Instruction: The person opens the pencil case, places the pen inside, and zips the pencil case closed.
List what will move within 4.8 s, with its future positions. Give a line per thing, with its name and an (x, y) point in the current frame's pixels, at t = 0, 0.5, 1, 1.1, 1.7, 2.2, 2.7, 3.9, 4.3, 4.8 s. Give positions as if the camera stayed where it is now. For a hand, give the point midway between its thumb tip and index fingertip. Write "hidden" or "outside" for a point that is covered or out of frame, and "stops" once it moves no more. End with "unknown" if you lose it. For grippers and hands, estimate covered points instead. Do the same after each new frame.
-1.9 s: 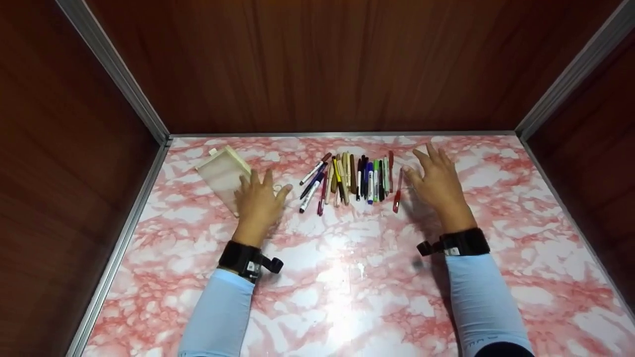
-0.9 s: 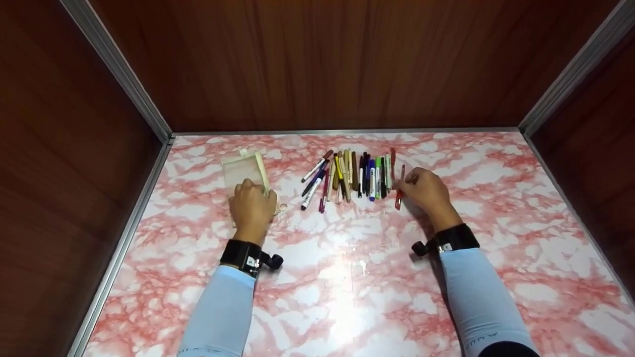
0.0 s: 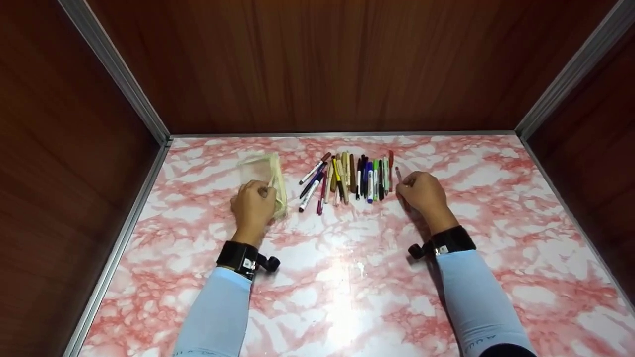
translucent mesh pencil case: (263, 178) (275, 178) stops
red pen with clear barrel: (403, 187) (404, 186) (380, 176) (373, 172) (307, 173) (280, 182) hidden hidden hidden hidden
red capped pen: (391, 169) (391, 169) (391, 169) (391, 169) (391, 169) (391, 169) (391, 169) (390, 168) (394, 170) (403, 176)
right hand: (406, 184) (407, 180) (387, 165) (379, 162) (315, 160) (291, 169) (351, 156) (396, 172) (397, 174) (403, 178)

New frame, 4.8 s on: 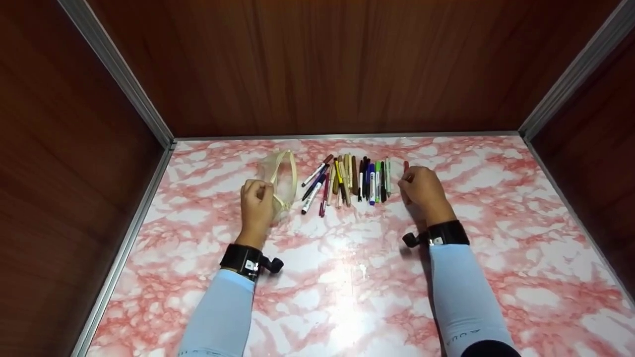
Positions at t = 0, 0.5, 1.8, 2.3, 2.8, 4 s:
red capped pen: (405, 178) (408, 178) (347, 169) (303, 175) (283, 175) hidden
right hand: (405, 180) (415, 172) (354, 166) (312, 171) (292, 174) (375, 163)

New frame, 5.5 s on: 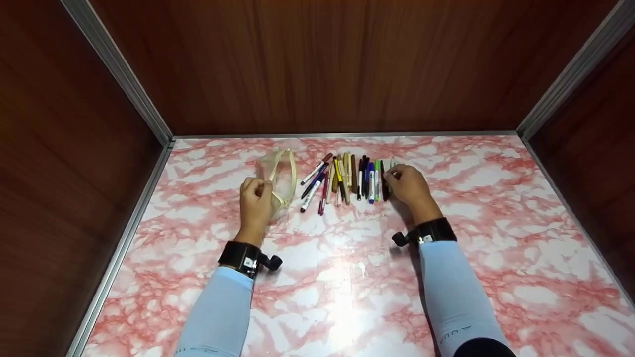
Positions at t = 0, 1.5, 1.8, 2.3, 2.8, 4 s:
pale green pen: (392, 173) (398, 176) (391, 167) (354, 158) (303, 169) hidden
right hand: (391, 173) (402, 168) (395, 161) (356, 152) (308, 161) (347, 154)

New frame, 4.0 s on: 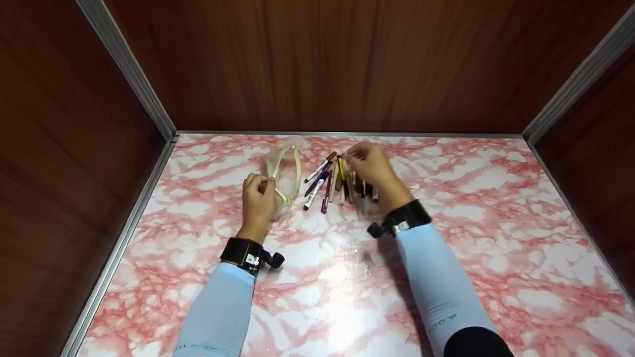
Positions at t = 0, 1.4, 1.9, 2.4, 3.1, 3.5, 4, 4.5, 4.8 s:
black pen: hidden (395, 181) (398, 181) (397, 178) (362, 164) (326, 160) (296, 171) (283, 180) (284, 179)
right hand: (352, 153) (397, 172) (403, 170) (404, 166) (369, 157) (333, 155) (302, 167) (303, 170) (332, 169)

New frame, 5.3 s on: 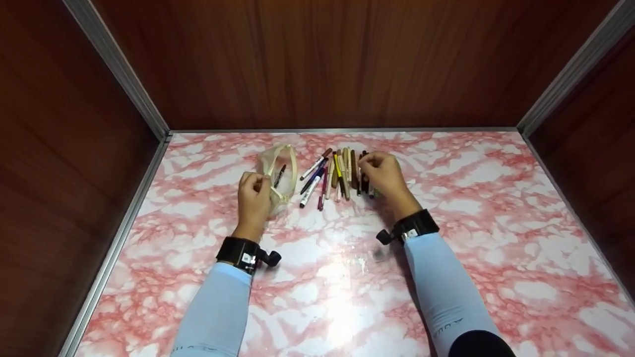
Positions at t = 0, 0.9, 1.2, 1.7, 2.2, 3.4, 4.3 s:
white marker with green cap: (377, 174) (378, 174) (379, 176) (380, 178) (381, 180) (378, 173) (286, 173)
right hand: (364, 161) (380, 166) (381, 166) (381, 169) (380, 169) (381, 160) (291, 161)

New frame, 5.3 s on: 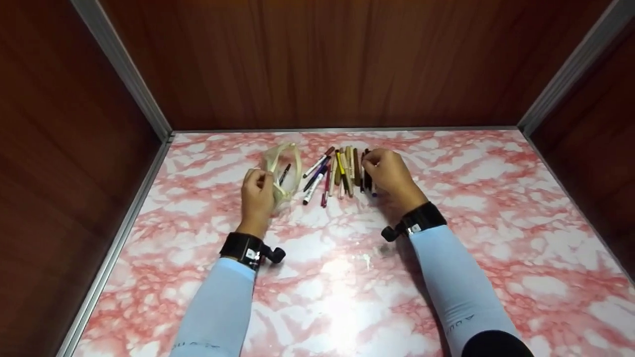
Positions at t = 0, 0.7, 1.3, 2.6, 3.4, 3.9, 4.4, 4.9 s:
white marker with purple cap: hidden (374, 178) (375, 179) (382, 177) (329, 165) (302, 160) (285, 176) (278, 173)
right hand: (368, 159) (375, 167) (379, 168) (385, 159) (336, 150) (311, 147) (300, 161) (363, 157)

